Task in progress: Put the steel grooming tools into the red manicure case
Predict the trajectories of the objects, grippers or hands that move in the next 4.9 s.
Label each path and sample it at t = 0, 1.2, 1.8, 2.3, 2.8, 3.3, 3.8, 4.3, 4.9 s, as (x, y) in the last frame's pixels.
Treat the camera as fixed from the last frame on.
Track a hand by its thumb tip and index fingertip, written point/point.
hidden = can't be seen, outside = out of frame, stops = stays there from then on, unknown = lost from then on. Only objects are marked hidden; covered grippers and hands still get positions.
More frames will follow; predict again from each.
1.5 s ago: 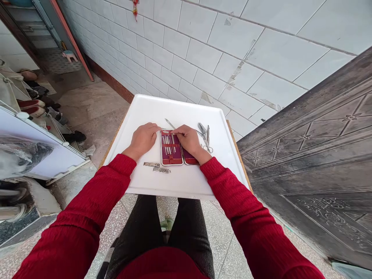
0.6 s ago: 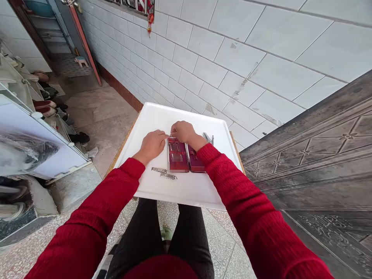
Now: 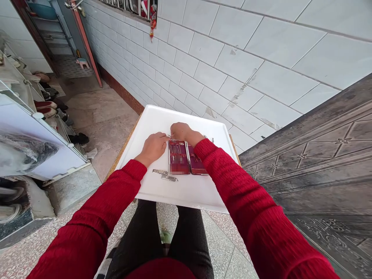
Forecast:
slim steel manicure stick: hidden (183, 139) (185, 145) (183, 145) (181, 147) stops
right hand: (174, 138)/(172, 138) (184, 132)/(186, 127) (185, 137)/(187, 135) (183, 139)/(182, 137) (184, 140)/(180, 141) (183, 143)/(179, 144) (183, 135)/(181, 137) (183, 139)/(180, 136) (179, 139)/(178, 135)

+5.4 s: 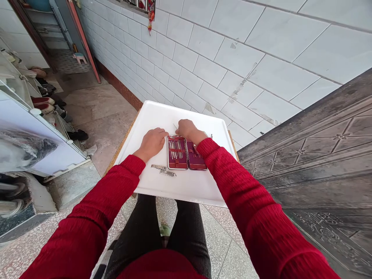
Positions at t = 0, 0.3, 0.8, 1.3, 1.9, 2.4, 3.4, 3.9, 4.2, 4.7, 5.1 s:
flat-tipped steel cuticle pusher: (176, 127) (176, 126) (183, 127) (192, 132) (190, 129) (188, 131) (185, 138) (184, 139) (183, 140) stops
right hand: (176, 134)/(177, 131) (179, 131)/(178, 129) (179, 127)/(185, 131) (180, 133)/(185, 134) (187, 132)/(187, 137) (181, 132)/(185, 132) (182, 133)/(186, 131) (183, 137)/(183, 129) (184, 135)/(181, 129) (190, 135)/(181, 131) (191, 137)/(180, 136)

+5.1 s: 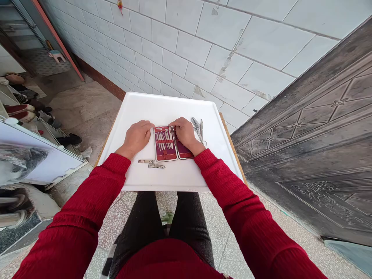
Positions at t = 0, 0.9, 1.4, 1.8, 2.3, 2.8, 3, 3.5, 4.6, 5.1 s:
steel nail clipper: (146, 161) (146, 161) (146, 161) (146, 161) (146, 161) (146, 161) (146, 161) (144, 159) (170, 156) (165, 159)
right hand: (178, 126)/(168, 127) (173, 132)/(166, 133) (170, 129)/(169, 133) (170, 127)/(171, 132) (162, 142)/(162, 146) (148, 161)/(151, 164) (147, 162)/(149, 164) (149, 161)/(147, 158) (176, 156)/(174, 158) (168, 158)/(169, 162)

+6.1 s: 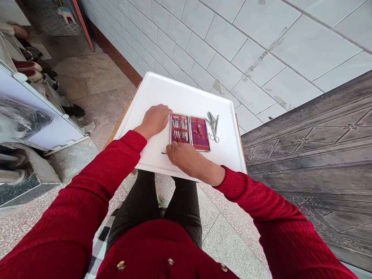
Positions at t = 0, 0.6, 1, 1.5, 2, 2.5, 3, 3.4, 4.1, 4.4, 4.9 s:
steel nail clipper: (166, 153) (183, 143) (183, 140) (179, 140) (177, 139) (180, 138) stops
left hand: (165, 116)/(171, 119) (166, 116)/(172, 117) (166, 116)/(172, 118) (166, 116)/(172, 119) (165, 115)/(171, 114) (164, 112)/(170, 112) (163, 110)/(168, 108) (166, 110)/(170, 109) (173, 107)/(172, 109) (173, 110)/(173, 111) (174, 111)/(175, 112)
right hand: (177, 153)/(171, 156) (192, 146)/(189, 145) (193, 141)/(190, 143) (186, 140)/(185, 145) (184, 140)/(176, 141) (177, 140)/(176, 142) (177, 136)/(176, 139) (182, 134)/(180, 137) (220, 121)/(215, 120) (220, 122)/(215, 120) (219, 119)/(217, 120)

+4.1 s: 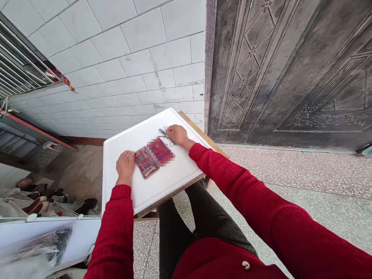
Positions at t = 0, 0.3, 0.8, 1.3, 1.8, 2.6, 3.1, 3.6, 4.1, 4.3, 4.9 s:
right hand: (170, 133)/(167, 135) (171, 133)/(168, 134) (170, 131)/(171, 133) (173, 132)/(171, 133) (175, 132)/(171, 133) (169, 129)/(170, 130) (170, 133)/(170, 132) (173, 134)/(171, 131) (175, 135)/(173, 136) (175, 134)/(173, 134) (173, 137)/(173, 139)

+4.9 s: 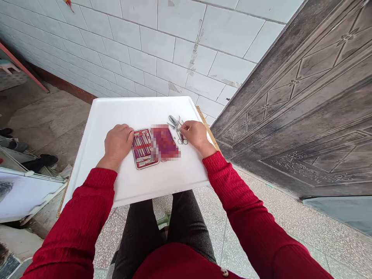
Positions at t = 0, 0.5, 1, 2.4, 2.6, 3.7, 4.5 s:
steel tweezers: (183, 124) (179, 123) (179, 124) (169, 135) (168, 135) (169, 140) (169, 140)
right hand: (183, 129)/(182, 132) (183, 134)/(180, 133) (184, 134)/(182, 137) (164, 130)/(168, 128) (167, 130)/(167, 129) (179, 128)/(175, 130) (181, 137)/(181, 139)

